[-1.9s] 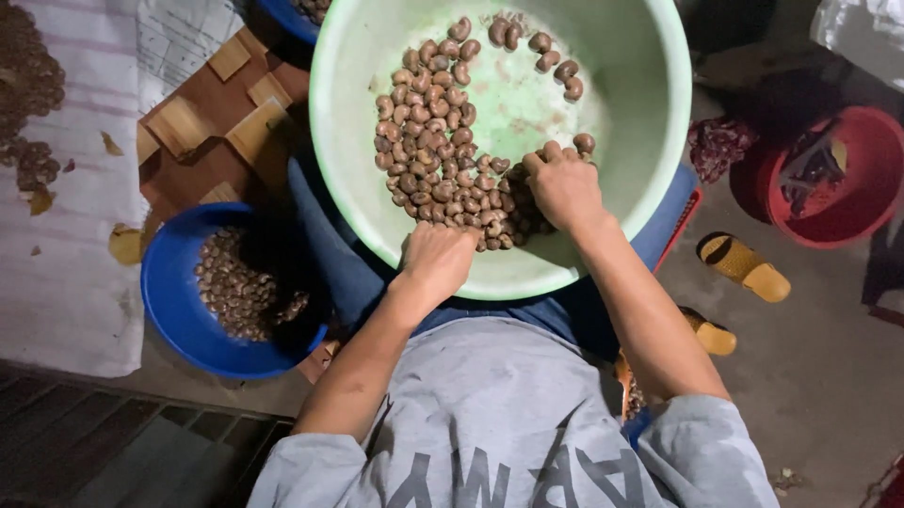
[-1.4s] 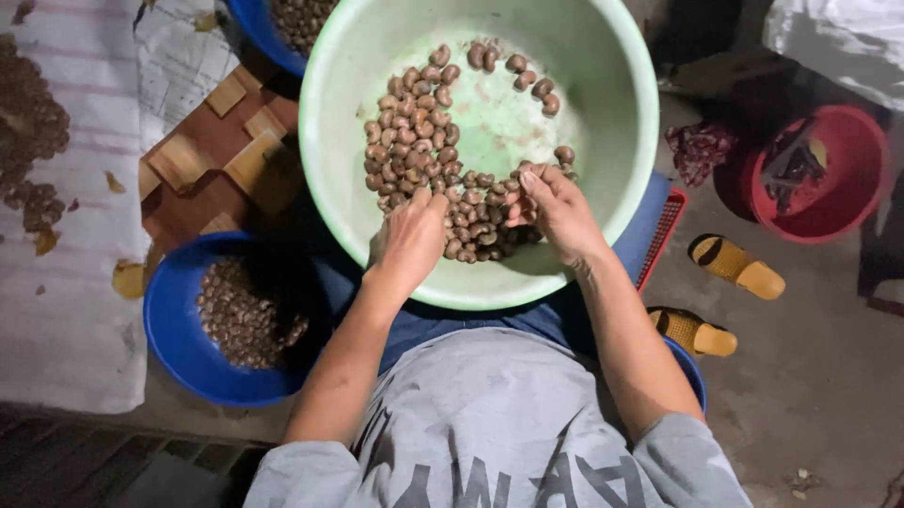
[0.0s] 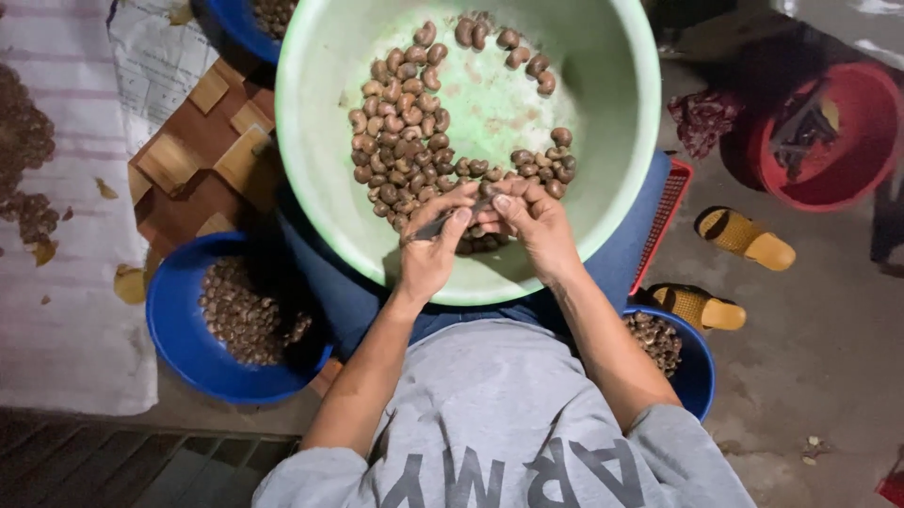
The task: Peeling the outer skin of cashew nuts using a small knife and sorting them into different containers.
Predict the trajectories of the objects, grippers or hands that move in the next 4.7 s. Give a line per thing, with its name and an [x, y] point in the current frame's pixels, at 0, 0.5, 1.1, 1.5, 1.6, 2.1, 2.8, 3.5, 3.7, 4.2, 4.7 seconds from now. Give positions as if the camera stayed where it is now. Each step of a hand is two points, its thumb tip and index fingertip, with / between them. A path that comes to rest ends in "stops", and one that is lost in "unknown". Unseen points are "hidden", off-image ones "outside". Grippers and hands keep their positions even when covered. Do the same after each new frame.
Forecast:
small dark knife: [441, 222] [439, 219] [429, 217] [430, 219] [426, 219] [398, 216] [408, 213] [408, 219] [419, 228] [434, 217] [430, 228]
left hand: [462, 207]/[470, 200] [464, 208]/[464, 203] [453, 203]/[455, 199] [453, 205]/[454, 204] [448, 204]/[449, 202] [424, 201]/[430, 187] [432, 201]/[441, 184] [433, 204]/[445, 183] [458, 214]/[469, 199] [437, 225]/[451, 197] [419, 217]/[435, 194]
right hand: [502, 198]/[496, 188] [495, 199]/[486, 190] [496, 203]/[486, 192] [487, 212]/[486, 193] [486, 214]/[487, 194] [674, 183]/[670, 172] [682, 185]/[687, 171] [475, 193]/[484, 181] [483, 216]/[466, 210] [450, 212]/[433, 185] [443, 209]/[426, 187]

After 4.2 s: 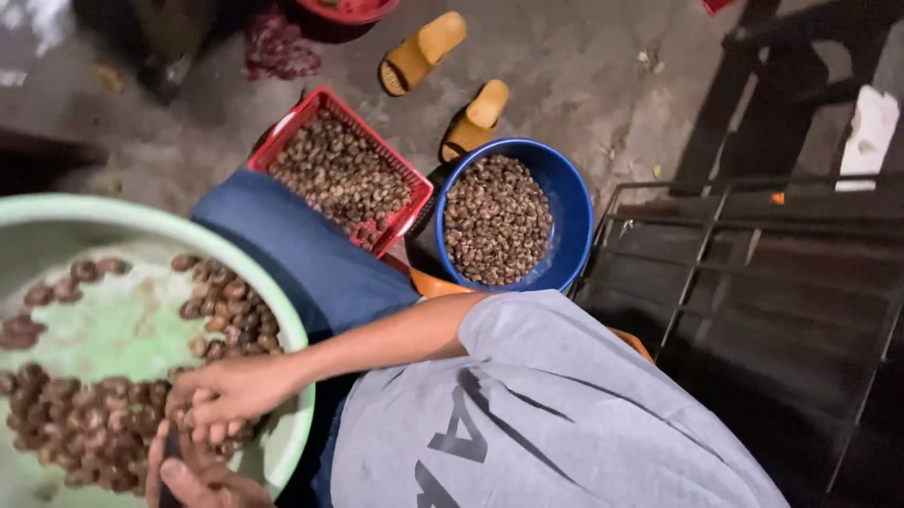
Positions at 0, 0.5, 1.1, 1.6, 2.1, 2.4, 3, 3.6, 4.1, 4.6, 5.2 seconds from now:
small dark knife: [171, 463] [182, 471] [194, 480] [194, 479] [192, 482] [188, 483] [184, 486] [179, 494] [178, 503] outside [183, 503]
cashew nut: hidden hidden [198, 400] [202, 398] [202, 394] [191, 398] [191, 405] [306, 148] hidden hidden hidden
left hand: [172, 473]/[169, 425] [183, 458]/[181, 417] [198, 448]/[192, 425] [193, 452]/[184, 427] [187, 450]/[181, 423] [186, 448]/[179, 424] [180, 454]/[177, 429] [173, 465]/[168, 437] [163, 478]/[158, 447] [157, 483]/[152, 448] [170, 473]/[163, 444]
right hand: [200, 414]/[175, 412] [190, 425]/[170, 425] [209, 400]/[195, 395] [215, 393]/[182, 384] [213, 400]/[182, 381] [203, 408]/[174, 391] [202, 417]/[176, 399] [307, 158]/[298, 130] [240, 351]/[222, 355] [230, 366]/[217, 361] [194, 417]/[186, 397]

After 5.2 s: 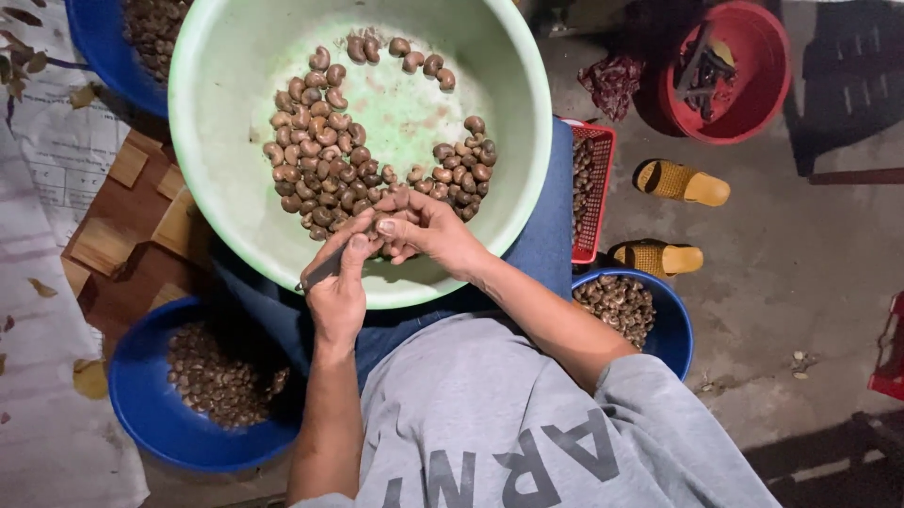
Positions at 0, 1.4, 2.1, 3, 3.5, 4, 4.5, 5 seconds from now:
small dark knife: [331, 264] [339, 270] [333, 267] [331, 258] [327, 257] [337, 258] [351, 265] [350, 269]
left hand: [352, 239]/[363, 219] [362, 244]/[368, 224] [355, 241]/[364, 223] [347, 234]/[357, 214] [341, 237]/[350, 212] [354, 234]/[361, 209] [370, 240]/[376, 220] [374, 245]/[381, 226]
right hand: [384, 225]/[379, 207] [390, 231]/[382, 206] [447, 202]/[444, 178] [439, 202]/[420, 192] [413, 229]/[403, 213] [396, 217]/[395, 203] [404, 229]/[401, 212] [402, 230]/[402, 214]

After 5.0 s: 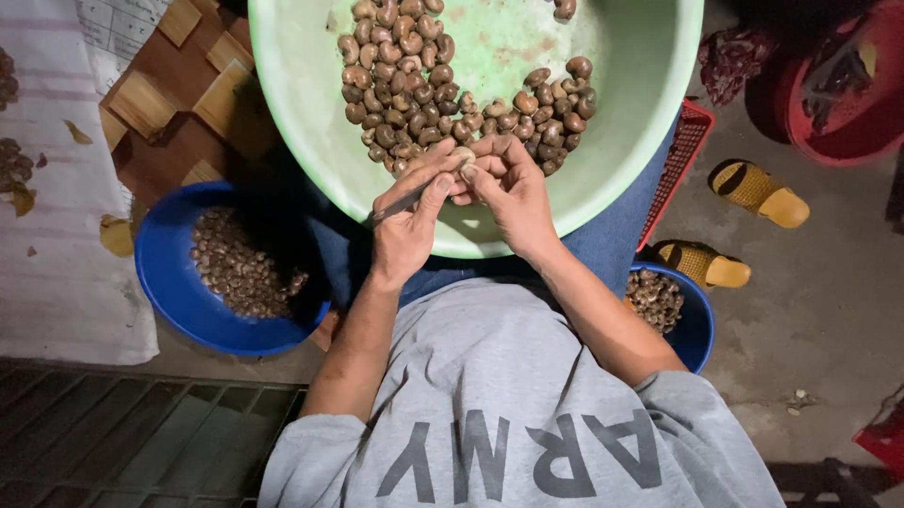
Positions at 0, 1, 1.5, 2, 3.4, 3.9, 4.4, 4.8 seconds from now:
small dark knife: [408, 199] [405, 199] [412, 200] [405, 202] [367, 189] [353, 190] [390, 186] [394, 191]
left hand: [442, 179]/[455, 159] [437, 176]/[446, 156] [446, 183]/[456, 164] [440, 180]/[450, 162] [396, 167]/[404, 144] [380, 164]/[390, 141] [418, 164]/[428, 145] [425, 167]/[435, 146]
right hand: [470, 169]/[473, 150] [467, 167]/[467, 137] [477, 166]/[459, 141] [480, 170]/[460, 140] [492, 164]/[489, 146] [419, 157]/[404, 131] [461, 155]/[454, 142] [465, 152]/[457, 139]

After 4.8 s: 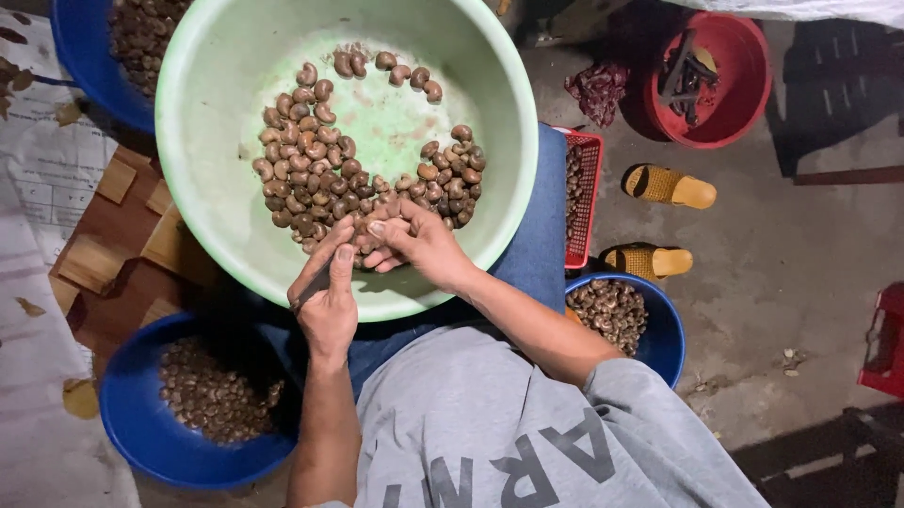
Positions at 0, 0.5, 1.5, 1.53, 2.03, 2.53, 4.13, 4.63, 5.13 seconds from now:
small dark knife: [319, 275] [311, 278] [324, 277] [324, 277] [318, 279] [302, 286] [292, 289] stops
cashew nut: [371, 223] [371, 225] [368, 225] [369, 225] [370, 225] [439, 188] hidden hidden hidden
left hand: [341, 248]/[346, 229] [337, 250]/[343, 233] [351, 253]/[354, 236] [351, 253]/[354, 236] [346, 255]/[351, 236] [327, 257]/[338, 241] [310, 259]/[322, 240] stops
right hand: [377, 226]/[371, 218] [374, 226]/[370, 221] [372, 239]/[365, 215] [372, 239]/[364, 217] [380, 232]/[365, 216] [453, 195]/[437, 181] unknown

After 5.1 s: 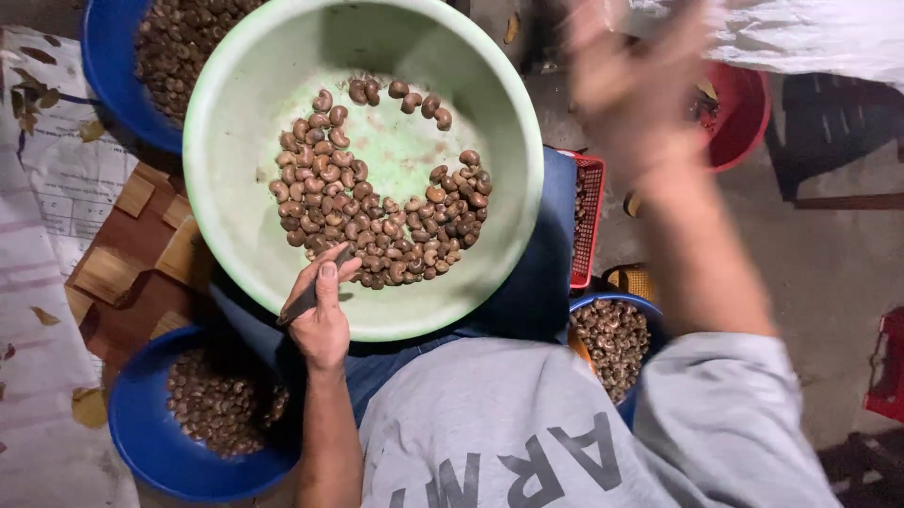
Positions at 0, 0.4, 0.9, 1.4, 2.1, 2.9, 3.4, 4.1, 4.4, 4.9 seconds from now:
small dark knife: [308, 294] [296, 291] [299, 286] [342, 276] [332, 272] [346, 275] [347, 279] [340, 283] stops
left hand: [328, 267]/[339, 250] [298, 267]/[313, 238] [309, 263]/[319, 235] [353, 252]/[365, 231] [348, 251]/[361, 232] [360, 255]/[372, 236] [369, 257]/[382, 239] [362, 259]/[372, 241] stops
right hand: [593, 1]/outside [356, 277]/[350, 248] [379, 255]/[384, 247] [391, 231]/[380, 228] [394, 236]/[391, 237] [398, 234]/[389, 218] [396, 245]/[386, 222] [394, 249]/[383, 230] [392, 250]/[382, 233] [491, 193]/[488, 185]

